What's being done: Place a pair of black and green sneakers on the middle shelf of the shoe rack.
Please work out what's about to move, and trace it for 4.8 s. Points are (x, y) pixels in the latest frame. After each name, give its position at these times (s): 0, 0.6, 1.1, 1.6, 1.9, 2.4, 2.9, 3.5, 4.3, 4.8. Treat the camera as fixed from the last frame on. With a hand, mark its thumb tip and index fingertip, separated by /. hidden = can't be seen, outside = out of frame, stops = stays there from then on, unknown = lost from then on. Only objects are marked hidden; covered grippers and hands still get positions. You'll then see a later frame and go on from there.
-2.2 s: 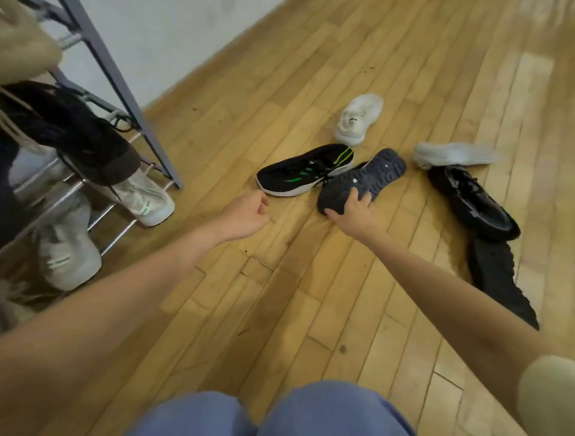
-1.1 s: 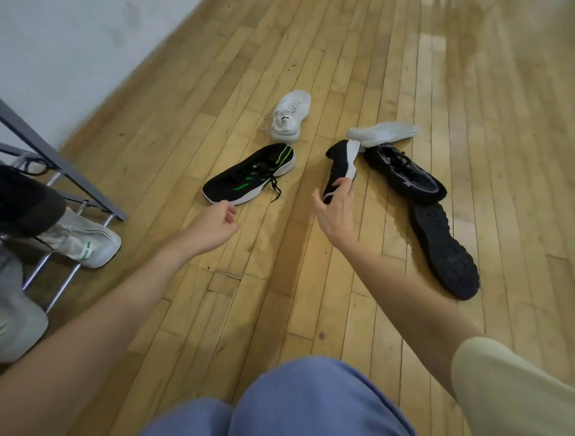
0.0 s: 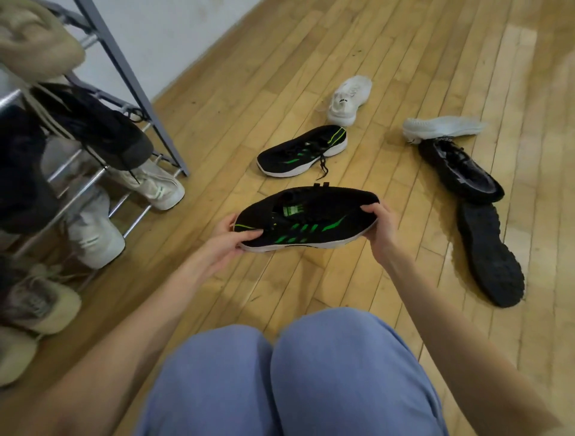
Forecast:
black and green sneaker: (305, 218) (254, 217) (218, 227) (244, 252) (257, 284) (233, 267) (236, 248) outside outside outside
black and green sneaker: (302, 151) (302, 151) (301, 149) (292, 209) (227, 254) (150, 301) (140, 289) outside outside outside
left hand: (263, 236)/(256, 217) (240, 240)/(230, 231) (213, 253)/(202, 250) (248, 292)/(244, 292) (208, 276)/(214, 281) (170, 336)/(171, 328) (157, 346)/(152, 322) (0, 400)/outside outside outside
right hand: (362, 209)/(356, 199) (307, 183)/(306, 173) (299, 170)/(294, 159) (270, 181)/(283, 183) (218, 196)/(228, 196) (214, 252)/(242, 224) (232, 258)/(247, 230) (109, 257)/(101, 198) outside outside

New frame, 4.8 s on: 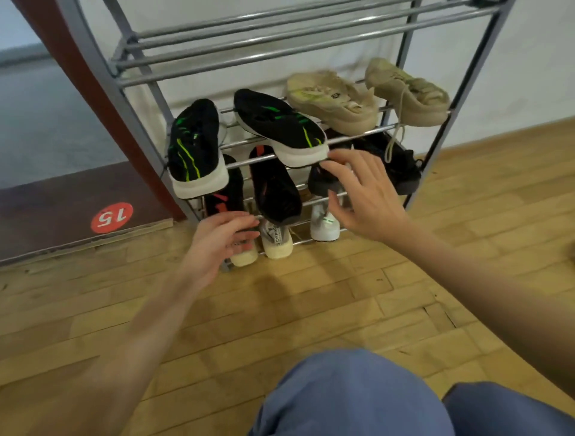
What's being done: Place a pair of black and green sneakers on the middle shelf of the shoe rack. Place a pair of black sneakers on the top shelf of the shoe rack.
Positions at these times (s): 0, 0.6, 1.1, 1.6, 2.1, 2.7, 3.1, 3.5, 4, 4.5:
black sneaker with gray pattern: outside outside outside outside outside (564, 342) (571, 341) (511, 302) (499, 282) (523, 110)
left hand: (254, 216)/(254, 214) (469, 280)/(469, 273) outside outside outside/(558, 402) outside/(540, 321) outside/(547, 319) (513, 294)/(496, 296) (479, 276)/(486, 283) (458, 151)/(455, 149)
right hand: (331, 188)/(328, 161) (573, 396)/outside outside outside outside outside outside outside outside (558, 203)/outside

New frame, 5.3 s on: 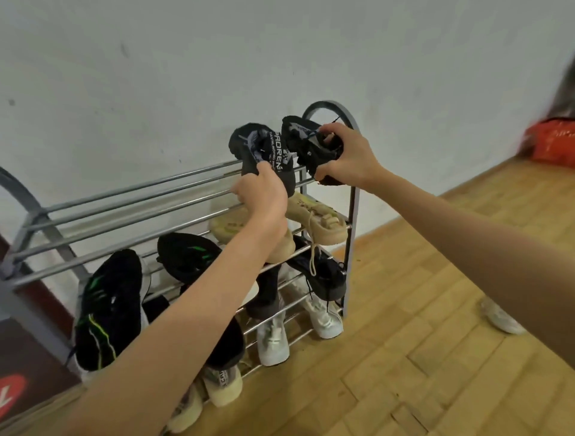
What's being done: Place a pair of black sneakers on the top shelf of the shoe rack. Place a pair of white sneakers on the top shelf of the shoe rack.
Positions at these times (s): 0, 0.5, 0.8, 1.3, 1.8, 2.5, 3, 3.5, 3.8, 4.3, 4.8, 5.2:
black sneaker with gray pattern: (312, 146) (314, 152) (320, 154) stops
white sneaker: (501, 316) (501, 316) (501, 316) (501, 316) (501, 316) (513, 308) (506, 343) (505, 347) (487, 368) (452, 411) (429, 402) (383, 320)
white sneaker: outside outside outside outside outside outside outside outside (571, 424) outside outside (471, 334)
left hand: (265, 168)/(256, 178) (275, 155)/(284, 158) (279, 167)/(281, 167) (367, 273)/(369, 271) (476, 347)/(476, 339) (450, 340)/(451, 336) (514, 379)/(496, 349) (507, 384)/(499, 358) (476, 405)/(471, 379) outside/(419, 405) (441, 426)/(400, 405) (396, 383)/(349, 347)
right hand: (314, 175)/(319, 134) (315, 173)/(310, 142) (330, 183)/(330, 140) (415, 299)/(412, 280) (534, 390)/(537, 369) (512, 331)/(510, 326) outside outside outside outside outside (516, 396)/(497, 369)

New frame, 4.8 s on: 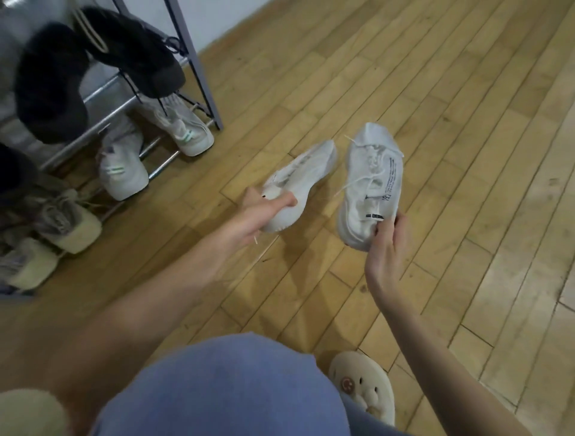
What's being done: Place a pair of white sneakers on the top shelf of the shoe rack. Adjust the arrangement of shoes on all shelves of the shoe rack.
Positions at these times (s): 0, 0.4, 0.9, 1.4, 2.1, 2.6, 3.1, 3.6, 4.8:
white sneaker: (296, 184) (169, 70) outside hidden hidden hidden hidden hidden hidden
white sneaker: (371, 185) (290, 51) outside hidden hidden hidden hidden hidden hidden
left hand: (296, 197)/(267, 194) (189, 151)/(132, 127) outside unknown
right hand: (387, 218)/(378, 217) (341, 126)/(332, 107) (130, 1)/outside outside unknown

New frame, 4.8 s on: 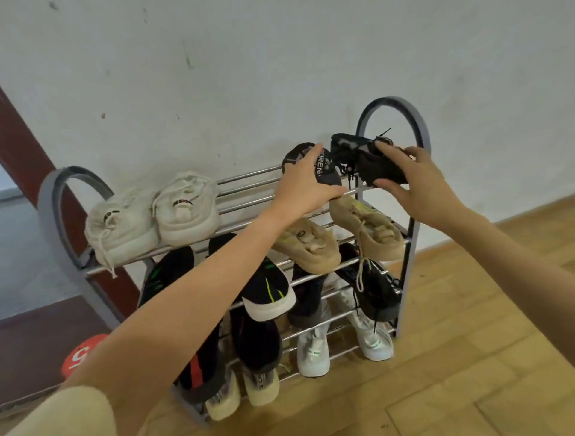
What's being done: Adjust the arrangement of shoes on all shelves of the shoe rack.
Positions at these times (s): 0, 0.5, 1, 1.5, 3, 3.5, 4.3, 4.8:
black and green sneaker: (259, 280) (259, 280) (259, 280) (259, 280) (259, 280) (248, 272) (224, 264) (217, 267)
black and green sneaker: (168, 274) (168, 274) (168, 274) (168, 274) (168, 274) (149, 313) (156, 292) (164, 287)
black sneaker with gray pattern: (311, 165) (329, 158) (330, 164) stops
beige sneaker: (305, 243) (305, 243) (294, 235) (297, 235) (337, 226) stops
beige sneaker: (368, 227) (368, 227) (365, 223) (366, 220) (383, 216) stops
left hand: (348, 187)/(318, 143) (375, 170)/(338, 144) (350, 264)/(332, 234) (338, 258)/(320, 243) (268, 286)/(265, 264) (188, 353)/(176, 319) (178, 340)/(167, 310) (168, 339)/(168, 312)
right hand: (378, 180)/(379, 145) (383, 172)/(380, 149) (376, 252)/(387, 218) (384, 249)/(388, 228) (331, 279)/(339, 249) (255, 316)/(263, 272) (210, 308)/(224, 276) (203, 321)/(217, 289)

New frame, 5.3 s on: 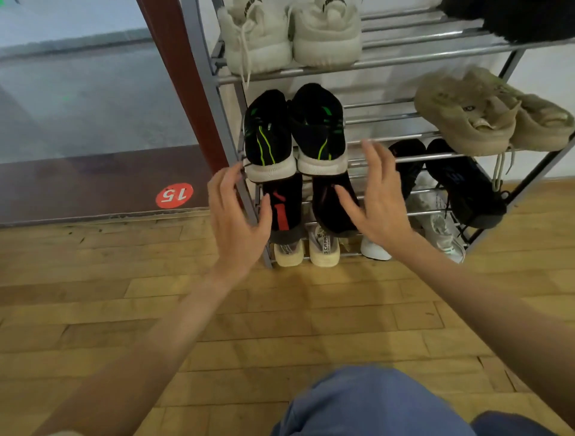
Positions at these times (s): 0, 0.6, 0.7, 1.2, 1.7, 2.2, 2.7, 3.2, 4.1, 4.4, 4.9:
black and red sneaker: (334, 205) (333, 205) (332, 203) (358, 227) (364, 256) (331, 236) (326, 201) (321, 193) stops
black and red sneaker: (283, 209) (284, 206) (284, 204) (299, 208) (299, 208) (299, 208) (285, 205) (282, 201) (277, 195) stops
left hand: (267, 195)/(240, 166) (304, 237)/(277, 208) (303, 234)/(277, 208) (299, 218)/(291, 222) (298, 222)/(304, 226) (312, 259)/(309, 241) (291, 248)/(288, 217) (277, 244)/(281, 222) (290, 278)/(295, 254) (282, 276)/(291, 252) (274, 271)/(286, 252)
right hand: (338, 183)/(363, 143) (327, 237)/(338, 209) (326, 233)/(335, 204) (365, 267)/(364, 249) (416, 284)/(421, 263) (339, 228)/(349, 216) (341, 199)/(333, 188) (334, 191)/(329, 185) (336, 272)/(334, 251) (324, 267)/(324, 241) (321, 262)/(320, 239)

